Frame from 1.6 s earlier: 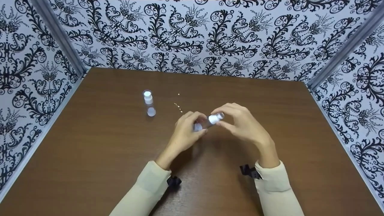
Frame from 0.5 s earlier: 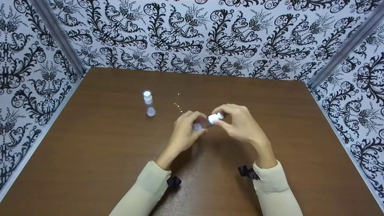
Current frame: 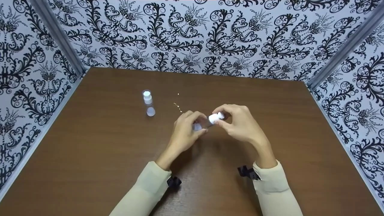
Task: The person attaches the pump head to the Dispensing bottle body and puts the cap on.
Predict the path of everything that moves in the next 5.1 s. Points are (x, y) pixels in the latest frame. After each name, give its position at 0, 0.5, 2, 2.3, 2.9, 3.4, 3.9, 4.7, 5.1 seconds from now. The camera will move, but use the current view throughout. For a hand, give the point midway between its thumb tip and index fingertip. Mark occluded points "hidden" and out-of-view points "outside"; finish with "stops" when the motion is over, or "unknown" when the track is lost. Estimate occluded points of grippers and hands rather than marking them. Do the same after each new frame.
clear plastic cap: hidden hidden (244, 125) (243, 125) (240, 120) (239, 108) (235, 105) (227, 108) (224, 110)
right hand: (214, 120) (226, 115) (240, 129) (240, 130) (241, 117) (242, 107) (237, 104) (229, 107) (225, 110)

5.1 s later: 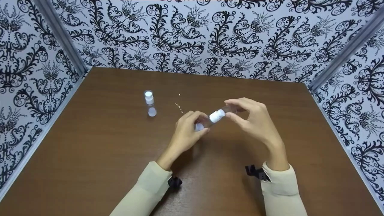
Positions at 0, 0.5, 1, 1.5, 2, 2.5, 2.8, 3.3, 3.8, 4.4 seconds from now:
clear dispensing bottle body: (205, 124) (204, 124) (205, 124) (205, 124) (205, 124) (204, 124) (204, 124) (204, 124) (202, 121) (189, 108)
white pump head: (217, 116) (217, 116) (217, 117) (217, 116) (217, 116) (217, 117) (217, 117) (217, 117) (215, 115) (196, 98)
clear plastic cap: (226, 111) (221, 113) (219, 115) (219, 115) (219, 115) (219, 115) (219, 116) (219, 116) (217, 113) (197, 96)
left hand: (209, 127) (209, 126) (209, 126) (209, 127) (210, 126) (209, 126) (210, 126) (210, 126) (207, 123) (193, 109)
right hand: (227, 111) (222, 113) (219, 114) (219, 114) (219, 115) (219, 116) (218, 116) (218, 116) (221, 112) (240, 113)

